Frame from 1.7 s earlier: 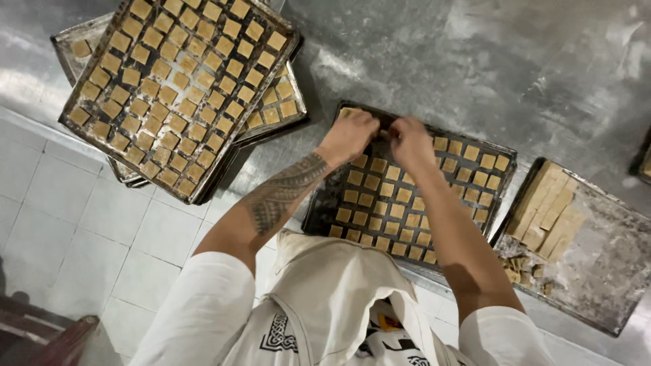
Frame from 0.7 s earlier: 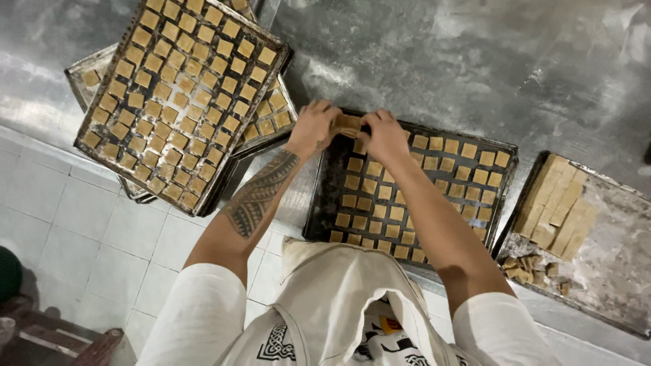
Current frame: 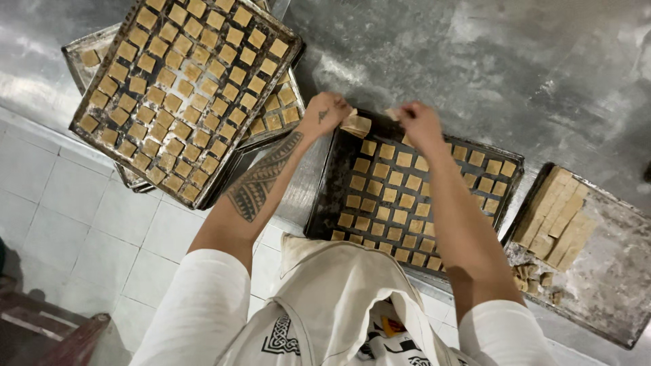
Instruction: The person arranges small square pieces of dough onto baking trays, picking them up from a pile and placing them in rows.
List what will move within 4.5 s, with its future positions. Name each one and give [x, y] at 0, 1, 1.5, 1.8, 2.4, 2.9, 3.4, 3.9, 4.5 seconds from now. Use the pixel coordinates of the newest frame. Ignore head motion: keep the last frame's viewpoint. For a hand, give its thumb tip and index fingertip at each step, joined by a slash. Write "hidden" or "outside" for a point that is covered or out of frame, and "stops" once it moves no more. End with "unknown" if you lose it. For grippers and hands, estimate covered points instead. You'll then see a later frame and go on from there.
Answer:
square dough piece: [352, 112] [365, 145] stops
square dough piece: [393, 113] [397, 130] hidden hidden hidden hidden hidden hidden hidden
square dough piece: hidden hidden hidden [339, 119] [322, 225] [322, 226] [322, 226] [314, 231] [314, 231]
square dough piece: hidden hidden hidden [369, 125] [331, 204] [328, 211] [328, 209] [320, 214] [320, 214]
left hand: [348, 107]/[341, 115] [375, 130]/[377, 109] [348, 120]/[351, 113] [341, 118]/[338, 115] [328, 225]/[327, 217] [323, 229]/[325, 219] [324, 227]/[324, 211] [341, 134]/[347, 121] [345, 123]/[345, 115]
right hand: [398, 112]/[401, 112] [396, 134]/[401, 122] [373, 126]/[372, 120] [377, 126]/[382, 122] [340, 198]/[345, 195] [336, 203]/[341, 199] [340, 207]/[341, 193] [369, 123]/[369, 115] [365, 125]/[365, 120]

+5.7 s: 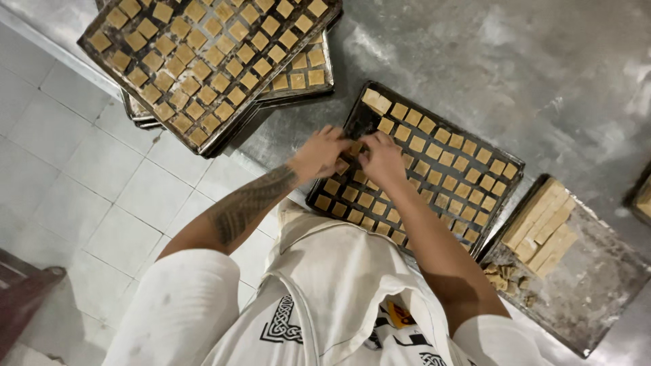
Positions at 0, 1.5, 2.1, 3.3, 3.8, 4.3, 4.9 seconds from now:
small stack of dough pieces: [376, 101] [376, 101] [376, 101] [390, 100] hidden hidden hidden
square dough piece: hidden hidden hidden [414, 98] [406, 86] [391, 90] [400, 111]
left hand: [342, 164]/[347, 151] [379, 94]/[373, 89] [367, 125]/[376, 120] [389, 93]/[390, 86] [377, 110]/[382, 103] [373, 113]/[375, 99] [360, 158]/[366, 150]
right hand: [361, 155]/[362, 141] [392, 111]/[396, 108] [381, 146]/[386, 139] [413, 100]/[420, 94] [403, 86]/[409, 80] [398, 90]/[401, 81] [447, 206]/[451, 202]

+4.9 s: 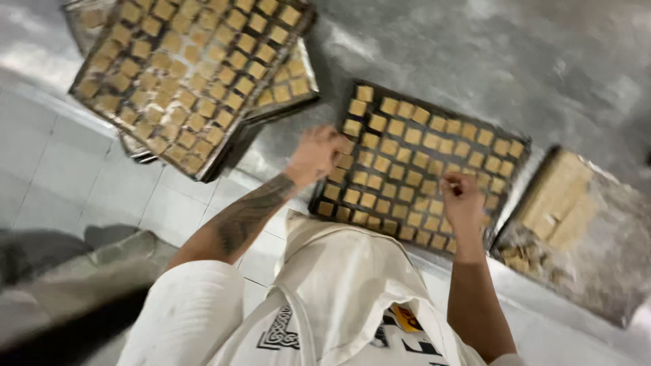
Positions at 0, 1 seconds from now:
dark baking tray of dough squares: [419, 169] [395, 175]
left hand: [337, 154]/[342, 143] [296, 171]/[297, 175]
right hand: [439, 180]/[444, 175] [462, 223]/[465, 221]

